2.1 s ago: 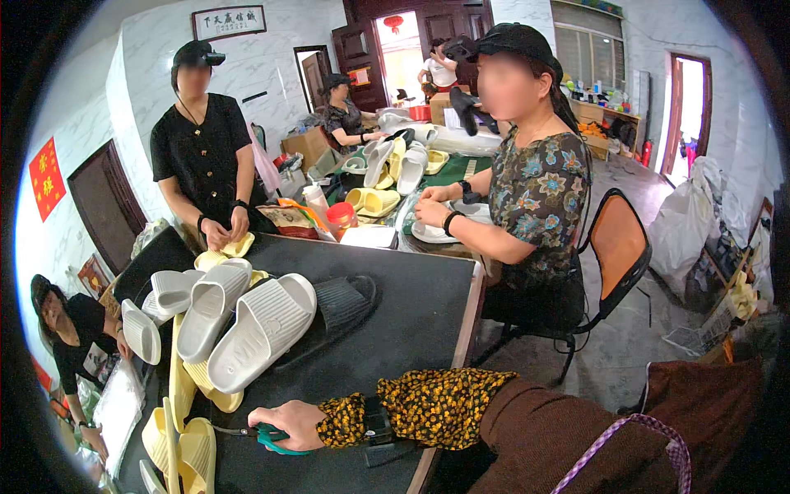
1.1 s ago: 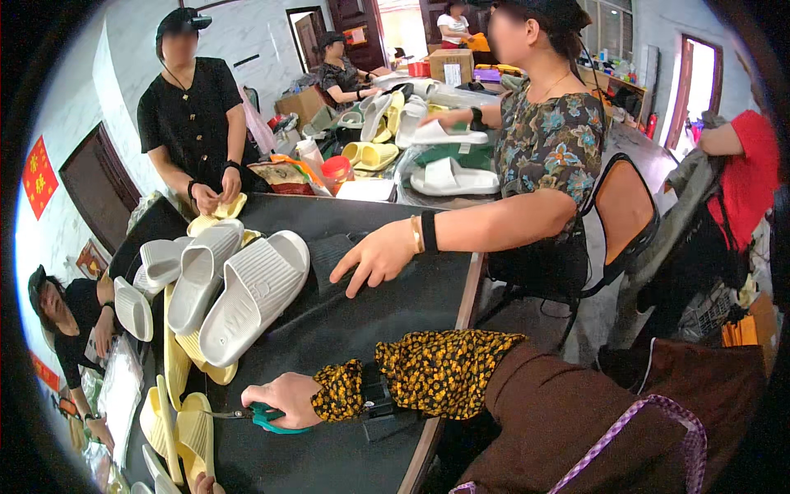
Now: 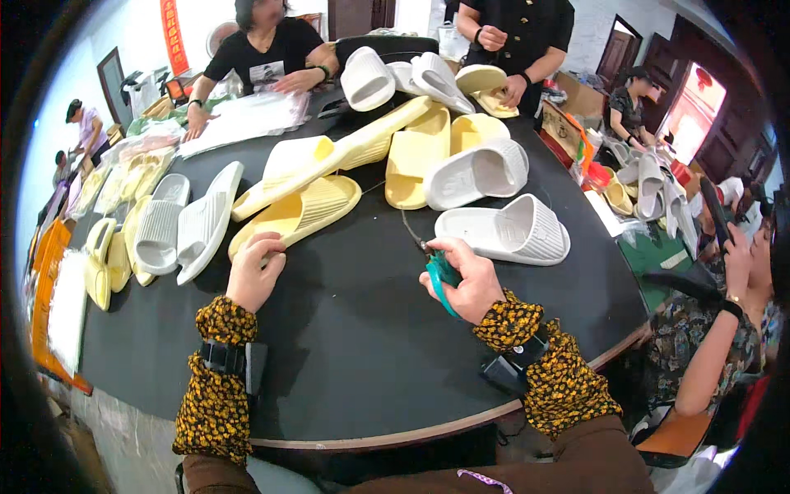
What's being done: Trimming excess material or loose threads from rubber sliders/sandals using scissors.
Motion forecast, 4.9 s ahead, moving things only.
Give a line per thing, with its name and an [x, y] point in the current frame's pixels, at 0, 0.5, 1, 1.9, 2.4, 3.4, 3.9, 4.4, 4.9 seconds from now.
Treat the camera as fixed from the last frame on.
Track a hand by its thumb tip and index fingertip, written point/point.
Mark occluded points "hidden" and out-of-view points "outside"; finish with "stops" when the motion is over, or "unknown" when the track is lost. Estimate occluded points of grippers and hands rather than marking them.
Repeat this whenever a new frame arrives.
teal-handled scissors: [433, 263] [434, 257] [439, 265] [442, 261] [451, 234] [423, 245] [472, 219] [430, 244] [429, 245]
pair of light grey sliders: [185, 222] [185, 222] [185, 222] [212, 223] [240, 244] [381, 258] [402, 234] [358, 185] [358, 189]
left hand: [279, 256]/[279, 248] [232, 231]/[234, 222] [175, 241]/[163, 238] [196, 230]/[200, 230] [234, 266]/[241, 253] [366, 224]/[359, 211] [360, 225]/[357, 206] [314, 191]/[303, 168] [315, 195]/[300, 173]
right hand: [423, 280]/[431, 247] [426, 276]/[435, 243] [430, 278]/[436, 248] [431, 271]/[437, 243] [436, 246]/[438, 212] [414, 261]/[416, 231] [455, 231]/[462, 200] [424, 266]/[436, 227] [424, 262]/[437, 232]

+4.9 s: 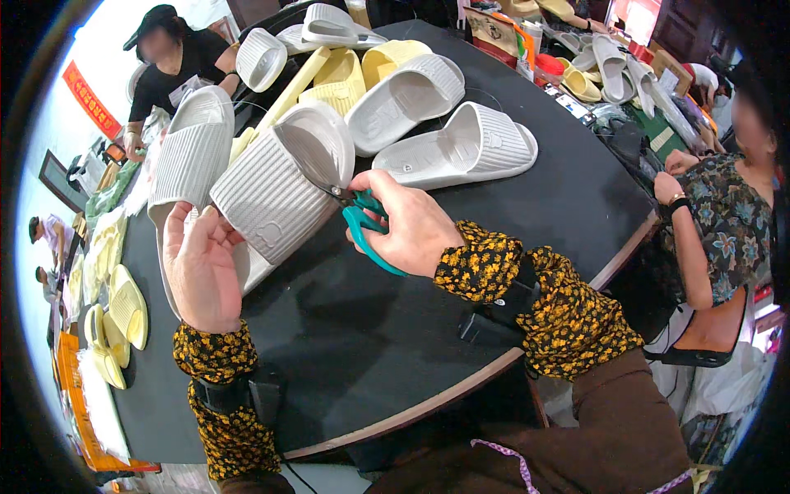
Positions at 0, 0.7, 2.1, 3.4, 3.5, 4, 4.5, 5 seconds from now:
teal-handled scissors: [353, 207] [357, 209] [362, 188] [364, 187] [364, 188] [364, 182] [366, 185] [372, 179]
pair of light grey sliders: [237, 185] [244, 189] [271, 178] [277, 177] [276, 178] [276, 177] [278, 172] [278, 170]
left hand: [206, 210]/[194, 192] [219, 212]/[204, 192] [246, 211]/[245, 198] [250, 219]/[250, 197] [248, 219]/[249, 196] [245, 219]/[247, 203] [255, 223]/[257, 209] [266, 228]/[265, 209]
right hand: [353, 228]/[358, 189] [357, 223]/[363, 191] [363, 208]/[370, 171] [362, 206]/[368, 167] [361, 207]/[367, 169] [360, 208]/[367, 163] [362, 208]/[369, 165] [364, 206]/[376, 154]

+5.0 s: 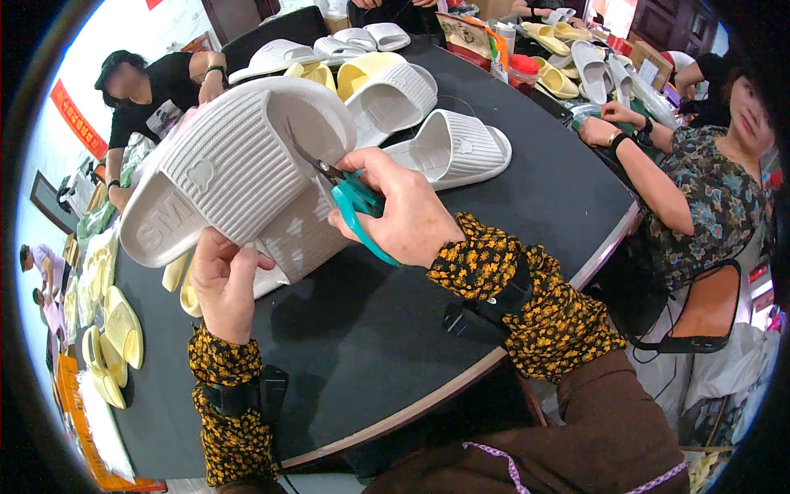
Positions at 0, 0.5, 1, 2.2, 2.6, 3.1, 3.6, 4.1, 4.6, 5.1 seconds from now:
teal-handled scissors: [344, 191] [346, 192] [343, 194] [352, 179] [347, 194] [346, 199] [353, 188] [355, 182] [384, 160] [350, 187]
pair of light grey sliders: [257, 188] [260, 190] [261, 192] [274, 220] [272, 213] [276, 220] [285, 221] [293, 213] [272, 203] [246, 200]
left hand: [247, 245]/[245, 226] [250, 247]/[249, 233] [251, 248]/[250, 235] [230, 233]/[234, 222] [234, 234]/[236, 225] [241, 235]/[242, 226] [281, 249]/[274, 222] [274, 250]/[278, 216] [247, 248]/[238, 208] [230, 247]/[217, 206]
right hand: [338, 218]/[347, 167] [336, 216]/[349, 168] [336, 219]/[346, 169] [339, 204]/[355, 159] [346, 215]/[354, 170] [348, 213]/[353, 177] [346, 204]/[356, 170] [347, 200]/[357, 162] [358, 182]/[375, 140] [344, 205]/[353, 163]

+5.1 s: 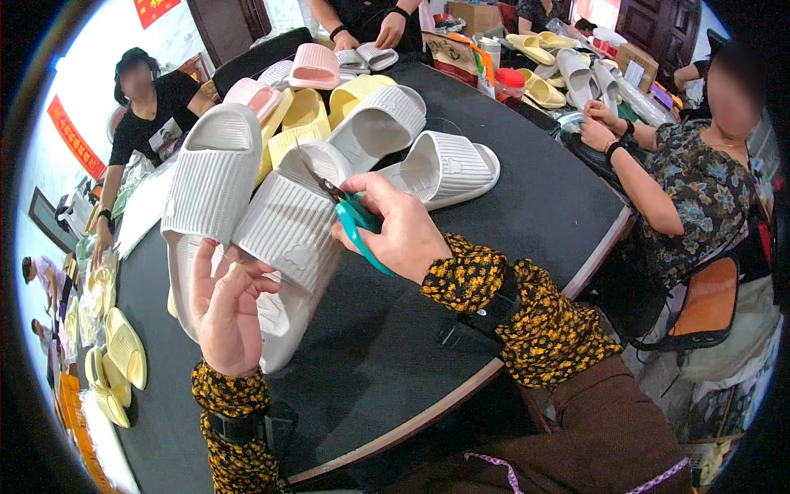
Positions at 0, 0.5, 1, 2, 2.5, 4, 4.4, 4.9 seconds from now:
teal-handled scissors: [347, 210] [348, 221] [349, 225] [401, 177] [409, 179] [390, 203] [388, 205] [364, 213]
pair of light grey sliders: [249, 225] [243, 226] [248, 226] [265, 199] [353, 191] stops
pair of yellow sliders: [122, 358] [122, 358] [122, 358] [122, 358] [122, 358] [127, 351] [175, 342] [290, 350]
left hand: [235, 268]/[221, 229] [230, 263]/[218, 231] [231, 260]/[221, 232] [307, 172]/[295, 150] [280, 173]/[286, 169] [142, 363]/[134, 360] [232, 290]/[226, 277] [248, 320]/[246, 288]
right hand: [342, 227]/[349, 187] [353, 236]/[356, 203] [353, 235]/[353, 205] [380, 193]/[392, 142] [381, 193]/[388, 151] [380, 221]/[379, 186] [375, 225]/[374, 185] [352, 231]/[353, 190]

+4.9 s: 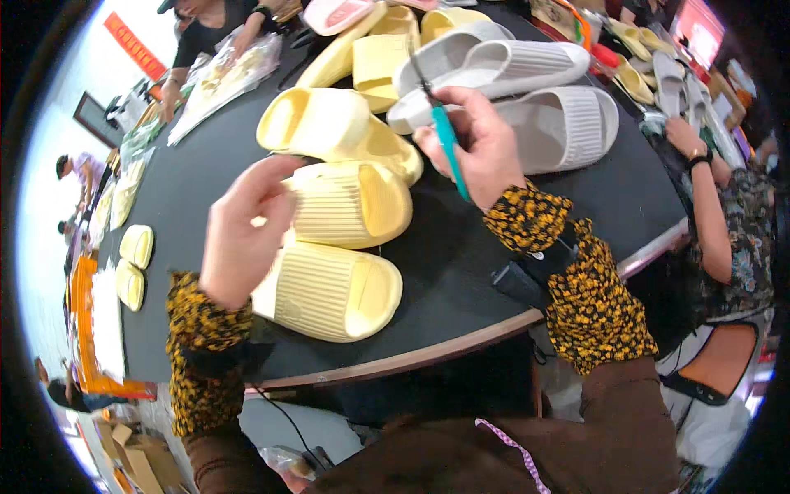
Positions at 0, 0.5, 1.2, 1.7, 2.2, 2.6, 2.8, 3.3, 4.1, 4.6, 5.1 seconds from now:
teal-handled scissors: [441, 121] [433, 126] [441, 120] [416, 140] [414, 143] [419, 142] [419, 143] [427, 135] [406, 158] [414, 144] [413, 148]
pair of yellow sliders: [323, 245] [330, 247] [327, 98] [300, 81] [302, 78] [296, 79] [295, 81] [291, 79] [307, 81] [320, 82] [319, 78]
left hand: [288, 201]/[295, 167] [311, 238]/[327, 216] [319, 92]/[320, 69] [275, 99]/[269, 56] [289, 102]/[279, 64] [291, 104]/[280, 64] [287, 104]/[275, 64] [282, 101]/[274, 64] [279, 102]/[269, 67] [296, 105]/[285, 65] [306, 107]/[292, 63]
right hand: [424, 135]/[434, 97] [417, 144]/[430, 111] [419, 136]/[435, 101] [407, 163]/[415, 123] [409, 161]/[419, 130] [418, 155]/[424, 128] [419, 154]/[424, 132] [416, 149]/[427, 123] [403, 179]/[411, 138] [404, 167]/[415, 134] [405, 167]/[417, 135]

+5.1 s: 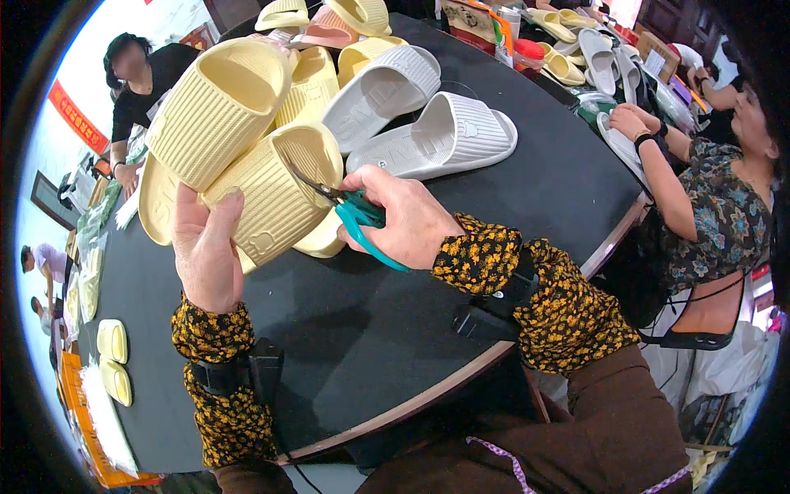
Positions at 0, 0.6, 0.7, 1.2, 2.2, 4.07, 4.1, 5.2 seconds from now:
teal-handled scissors: [348, 207] [348, 205] [348, 205] [348, 204] [364, 177] stops
pair of yellow sliders: [239, 156] [244, 156] [249, 159] [250, 162] [260, 168] [258, 169] [259, 168] [263, 175]
left hand: [232, 193]/[210, 146] [241, 197]/[219, 149] [248, 199]/[226, 150] [248, 200]/[229, 150] [257, 200]/[247, 156] [247, 192]/[243, 161] [246, 192]/[243, 160] [264, 189]/[265, 163]
right hand: [343, 230]/[349, 192] [348, 226]/[352, 188] [347, 227]/[351, 189] [346, 224]/[349, 183] [348, 199]/[362, 155] [352, 202]/[361, 159] stops

